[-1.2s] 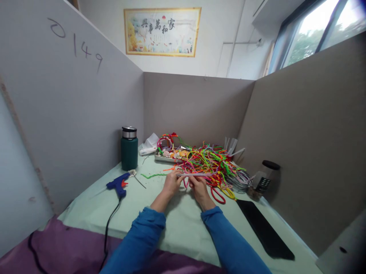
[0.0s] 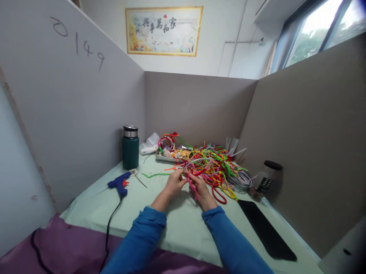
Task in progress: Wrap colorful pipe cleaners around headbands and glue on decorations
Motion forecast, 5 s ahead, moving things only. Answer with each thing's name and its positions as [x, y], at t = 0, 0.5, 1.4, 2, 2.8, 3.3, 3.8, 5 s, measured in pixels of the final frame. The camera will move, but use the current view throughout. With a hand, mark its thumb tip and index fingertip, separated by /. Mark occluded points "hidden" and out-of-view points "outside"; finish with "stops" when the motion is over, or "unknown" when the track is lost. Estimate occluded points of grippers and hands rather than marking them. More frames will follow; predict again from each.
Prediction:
pink pipe cleaner: [193, 187] [192, 180] [185, 171] [185, 173] [185, 175] [187, 187] [190, 190] [184, 175]
left hand: [188, 180]/[189, 176] [189, 178]/[187, 177] [187, 175]/[184, 173] [187, 176]/[188, 176] [186, 175]/[185, 178] [188, 179]/[189, 174] [190, 180]/[191, 177] [182, 173]/[183, 179]

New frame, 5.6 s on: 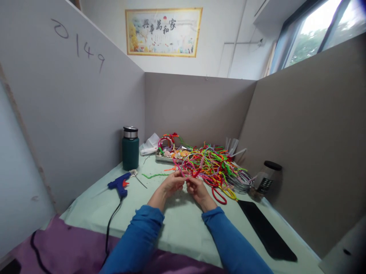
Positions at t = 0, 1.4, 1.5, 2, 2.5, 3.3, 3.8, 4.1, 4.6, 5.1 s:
pink pipe cleaner: [181, 171] [179, 174] [184, 169] [188, 168] [188, 170] [182, 172] [181, 171] [178, 172] [179, 176] [185, 174]
left hand: [188, 179]/[188, 173] [186, 177]/[184, 176] [186, 175]/[186, 175] [187, 174]/[187, 176] [188, 174]/[185, 176] [184, 174]/[182, 175] [186, 176]/[184, 175] [186, 174]/[184, 174] stops

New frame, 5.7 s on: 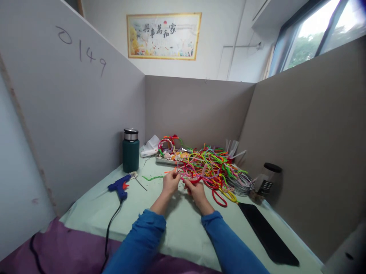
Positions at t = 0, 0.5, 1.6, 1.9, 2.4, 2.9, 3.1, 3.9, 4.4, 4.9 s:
left hand: [181, 173]/[179, 178] [181, 169]/[184, 178] [182, 172]/[181, 177] [181, 170]/[179, 172] [182, 171]/[182, 173] [183, 172]/[182, 171] [183, 172]/[184, 175] [179, 172]/[179, 181] [180, 168]/[186, 173] [184, 172]/[184, 176]

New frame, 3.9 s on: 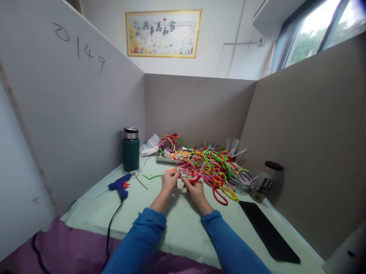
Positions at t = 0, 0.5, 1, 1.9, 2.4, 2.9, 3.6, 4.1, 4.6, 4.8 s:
left hand: [180, 171]/[180, 180] [180, 167]/[187, 172] [185, 171]/[184, 174] [184, 171]/[185, 173] [184, 171]/[184, 174] [181, 171]/[180, 176] [183, 173]/[184, 170] [184, 172]/[182, 173] [183, 171]/[186, 171] [184, 172]/[186, 172]

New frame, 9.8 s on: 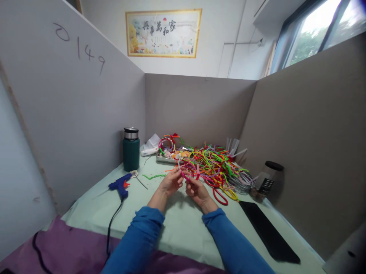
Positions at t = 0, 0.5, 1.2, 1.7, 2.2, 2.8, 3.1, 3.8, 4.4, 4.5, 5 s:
pink pipe cleaner: [183, 174] [183, 174] [184, 174] [184, 175] [180, 178] [183, 175] [180, 177] [182, 176] [184, 177] [183, 176] [174, 175]
left hand: [183, 171]/[185, 169] [182, 170]/[181, 173] [182, 171]/[183, 171] [183, 170]/[183, 171] [180, 171]/[179, 172] [183, 171]/[182, 173] [182, 173]/[180, 176] [182, 171]/[181, 174] [184, 172]/[184, 174] [183, 171]/[183, 172] [174, 169]/[174, 171]
right hand: [189, 177]/[188, 182] [187, 177]/[186, 182] [189, 178]/[188, 182] [189, 178]/[188, 184] [184, 179]/[184, 186] [189, 177]/[188, 182] [187, 178]/[188, 184] [187, 178]/[187, 184] [188, 180]/[188, 185] [188, 178]/[187, 183] [196, 174]/[194, 177]

